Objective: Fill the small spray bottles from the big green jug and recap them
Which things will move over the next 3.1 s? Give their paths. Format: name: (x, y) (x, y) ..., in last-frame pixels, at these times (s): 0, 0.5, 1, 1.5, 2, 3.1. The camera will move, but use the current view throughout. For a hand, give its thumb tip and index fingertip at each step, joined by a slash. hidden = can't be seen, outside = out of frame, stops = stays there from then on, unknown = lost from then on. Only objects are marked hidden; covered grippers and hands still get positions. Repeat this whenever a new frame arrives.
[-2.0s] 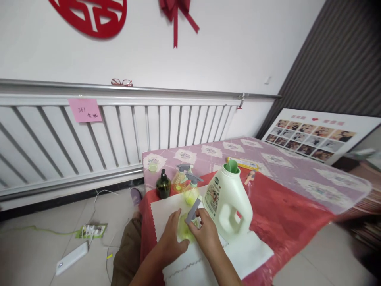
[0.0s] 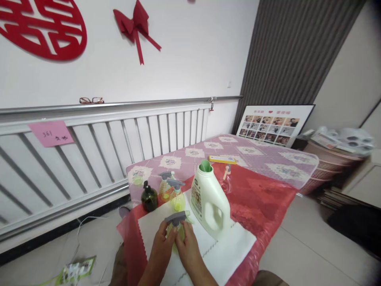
yellow spray bottle with grey trigger: (176, 231) (175, 233) (174, 231) (174, 233) (176, 233) (186, 257)
left hand: (176, 226)/(176, 216) (177, 239)/(173, 221) (177, 237)/(173, 221) (177, 239)/(171, 220) (179, 246)/(168, 221) (183, 277)/(173, 225)
right hand: (176, 229)/(176, 221) (174, 227)/(177, 222) (174, 226)/(175, 222) (172, 226)/(171, 222) (171, 239)/(174, 224) (192, 285)/(181, 233)

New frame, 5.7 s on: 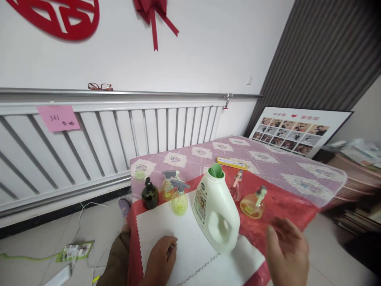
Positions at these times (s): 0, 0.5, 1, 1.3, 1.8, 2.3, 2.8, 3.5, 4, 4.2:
yellow-green ribbed spray bottle: (179, 203) (179, 203) (178, 201) (178, 209) (174, 237) (172, 243) stops
grey trigger spray head: (180, 186) (180, 186) (180, 185) (181, 191) (175, 214) (174, 220) (174, 222) stops
left hand: (172, 247)/(177, 242) (171, 246)/(176, 239) (171, 243)/(172, 232) (170, 246)/(165, 225) (173, 248)/(164, 224) (175, 250)/(165, 225) stops

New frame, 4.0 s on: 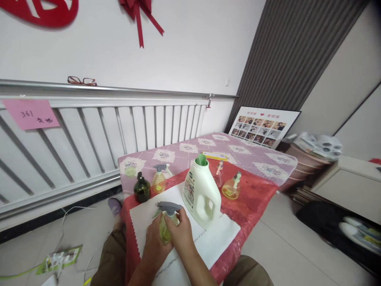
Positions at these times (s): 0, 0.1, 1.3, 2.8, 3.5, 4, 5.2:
grey trigger spray head: (168, 208) (169, 207) (170, 207) (174, 209) (173, 210) (183, 202) (140, 212)
right hand: (167, 215)/(169, 209) (167, 215)/(167, 210) (166, 214)/(168, 210) (170, 213)/(169, 202) (168, 217)/(168, 207) (171, 209)/(174, 196) (141, 209)/(141, 205)

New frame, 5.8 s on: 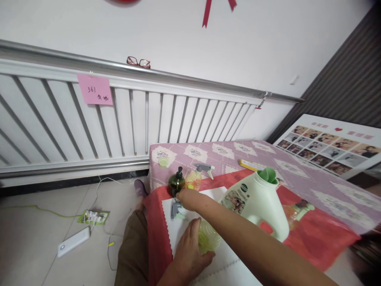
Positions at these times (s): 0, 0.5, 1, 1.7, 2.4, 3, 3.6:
yellow-green ribbed spray bottle: (208, 237) (207, 237) (205, 236) (203, 233) (201, 236) (213, 226) (215, 225)
big pale green detergent jug: (258, 207) (258, 207) (252, 214) (248, 215) (248, 218) (251, 217) (260, 214)
left hand: (209, 255)/(199, 219) (206, 253)/(198, 220) (204, 249)/(196, 220) (205, 245)/(194, 218) (205, 247)/(193, 220) (214, 237)/(203, 210) (217, 238)/(206, 210)
right hand: (177, 205)/(176, 200) (229, 214)/(224, 204) (273, 235)/(275, 226) (267, 236)/(265, 231) (265, 236)/(263, 234) (264, 235)/(264, 233) (280, 220)/(275, 216)

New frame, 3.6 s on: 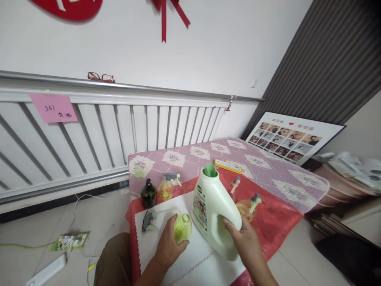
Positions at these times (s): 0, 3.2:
big pale green detergent jug: (215, 212) (246, 239)
right hand: (224, 217)/(225, 212) (234, 227)/(239, 227)

